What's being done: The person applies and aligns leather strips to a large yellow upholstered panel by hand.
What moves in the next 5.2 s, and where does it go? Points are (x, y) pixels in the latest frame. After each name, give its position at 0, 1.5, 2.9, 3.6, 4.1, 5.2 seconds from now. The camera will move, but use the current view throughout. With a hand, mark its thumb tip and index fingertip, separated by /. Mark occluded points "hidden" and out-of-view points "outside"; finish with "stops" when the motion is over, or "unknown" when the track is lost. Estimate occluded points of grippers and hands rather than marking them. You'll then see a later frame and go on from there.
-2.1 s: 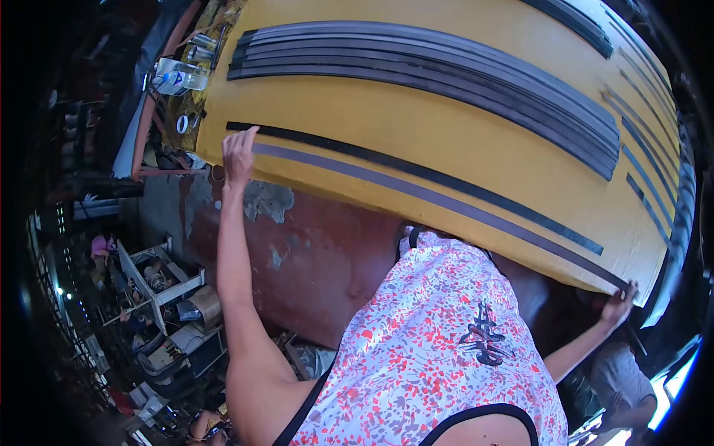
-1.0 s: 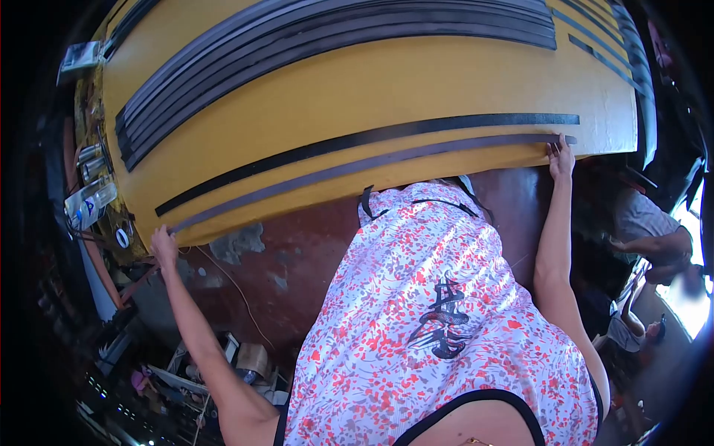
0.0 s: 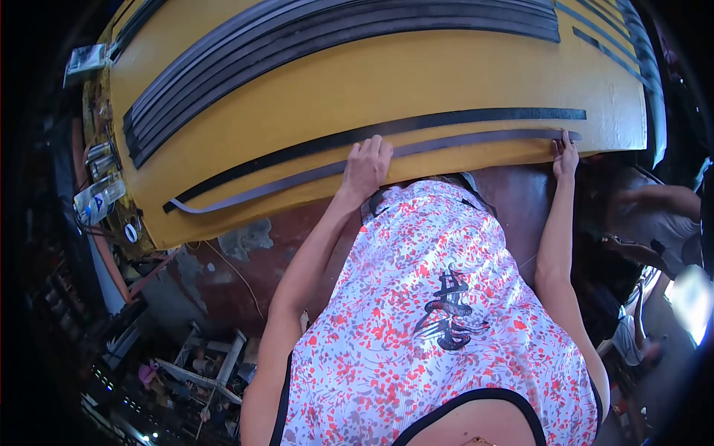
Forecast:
long grey leather strip: (397, 152) (364, 159) (343, 179) (337, 182) (366, 172) (396, 169)
left hand: (390, 154)/(384, 153) (257, 246)/(258, 242) (180, 211)/(176, 217) (177, 235)/(176, 236) (169, 228)/(169, 231) (161, 241)/(160, 245)
right hand: (565, 131)/(565, 130) (566, 133)/(564, 130) (579, 141)/(576, 139) (581, 144)/(576, 141) (603, 155)/(602, 150) (571, 147)/(570, 144)

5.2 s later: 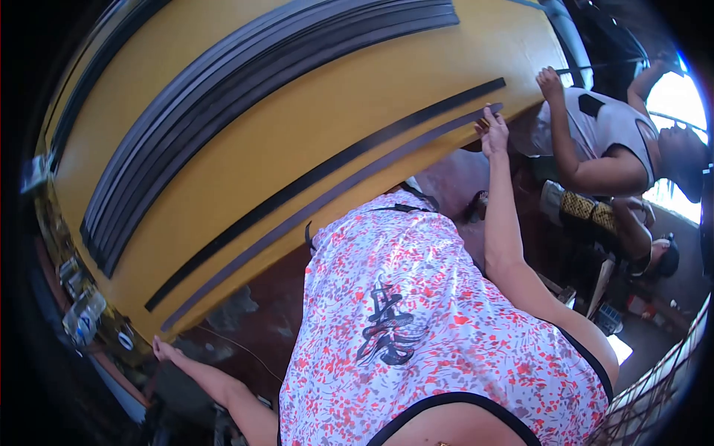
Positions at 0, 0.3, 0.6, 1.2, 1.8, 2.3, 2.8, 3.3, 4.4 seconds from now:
long grey leather strip: (332, 194) (340, 189) (356, 177) (390, 168) (389, 161) (404, 147) (418, 132) (420, 131) (410, 135)
left hand: (153, 334)/(154, 339) (158, 306)/(155, 305) (293, 176)/(293, 170) (463, 124)/(458, 122) (451, 125)/(448, 125) (464, 113)/(462, 108) (469, 110)/(468, 97) (468, 103)/(469, 91) unknown
right hand: (486, 108)/(485, 106) (491, 108)/(489, 110) (488, 107)/(486, 111) (509, 109)/(504, 109) (604, 62)/(597, 54) (491, 94)/(489, 89) (485, 94)/(486, 93) stops

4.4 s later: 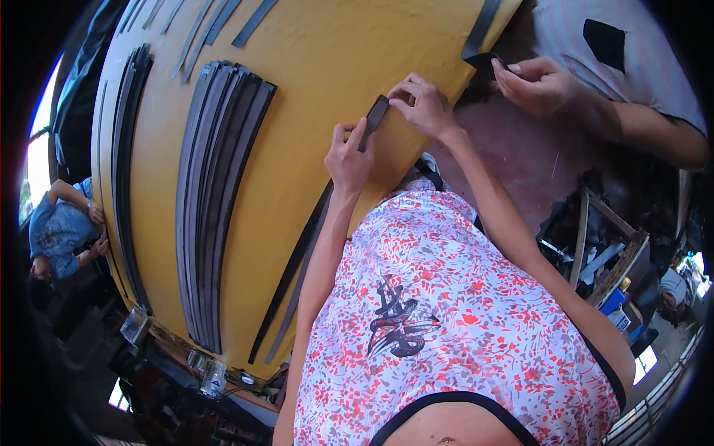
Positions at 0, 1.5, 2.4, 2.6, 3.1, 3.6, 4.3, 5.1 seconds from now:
long grey leather strip: (314, 245) (316, 235) (313, 236) (314, 237) (314, 238) (313, 239) (310, 243) (334, 180)
right hand: (392, 100)/(393, 96) (395, 103)/(394, 99) (398, 115)/(392, 102) (398, 115)/(392, 102) (398, 123)/(386, 108) (397, 124)/(384, 110) (395, 119)/(381, 108) (400, 96)/(391, 86)

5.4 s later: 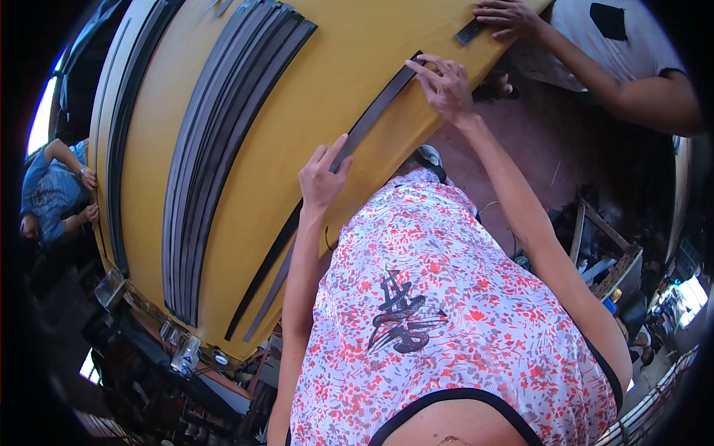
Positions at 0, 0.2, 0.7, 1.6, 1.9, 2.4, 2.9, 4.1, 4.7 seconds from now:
long grey leather strip: (344, 154) (346, 149) (348, 149) (349, 147) (349, 147) (350, 145) (350, 145) (349, 144) (352, 139)
right hand: (421, 79)/(411, 65) (423, 77)/(409, 63) (421, 75)/(411, 62) (417, 83)/(409, 70) (413, 87)/(404, 75) (410, 92)/(401, 80) (400, 109)/(389, 95) (369, 151)/(352, 128) (408, 96)/(401, 66)

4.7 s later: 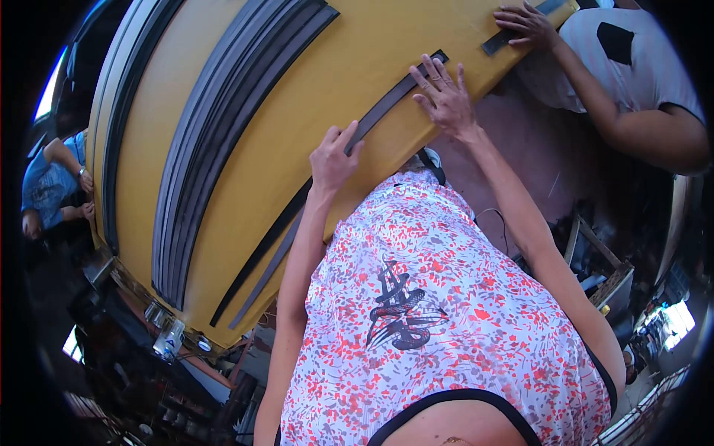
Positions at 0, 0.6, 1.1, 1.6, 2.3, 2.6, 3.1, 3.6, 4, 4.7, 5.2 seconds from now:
long grey leather strip: (357, 136) (369, 125) (348, 151) (346, 154) (344, 155) (345, 153) stops
left hand: (361, 143)/(355, 124) (377, 132)/(371, 108) (353, 162)/(347, 140) (350, 162)/(345, 143) (346, 162)/(343, 143) (347, 161)/(344, 143) (346, 162)/(343, 144) (346, 161)/(343, 143) (346, 159)/(343, 142) (342, 160)/(338, 144) (334, 164)/(332, 149)
right hand: (415, 98)/(411, 69) (401, 116)/(396, 94) (421, 94)/(415, 78) (411, 102)/(405, 92) (403, 105)/(399, 93) (400, 108)/(395, 96) (382, 138)/(374, 122) (376, 143)/(367, 119) (368, 157)/(353, 133) (383, 138)/(370, 113) (450, 71)/(448, 51)

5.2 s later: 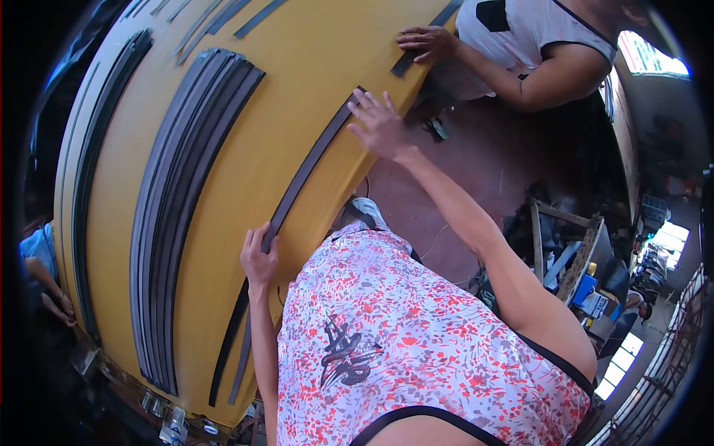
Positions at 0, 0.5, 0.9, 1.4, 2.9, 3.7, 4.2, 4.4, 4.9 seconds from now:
long grey leather strip: (276, 223) (264, 233) (267, 236) (282, 204) (288, 218) stops
left hand: (273, 238)/(267, 224) (261, 248)/(254, 235) (270, 241)/(263, 228) (289, 210)/(279, 196) (286, 234)/(281, 214) stops
right hand: (352, 125)/(346, 107) (526, 23)/(518, 7) outside (304, 171)/(302, 166) (324, 154)/(318, 144) (322, 154)/(317, 144) (317, 169)/(309, 160) (313, 180)/(305, 170) (312, 187)/(303, 174)

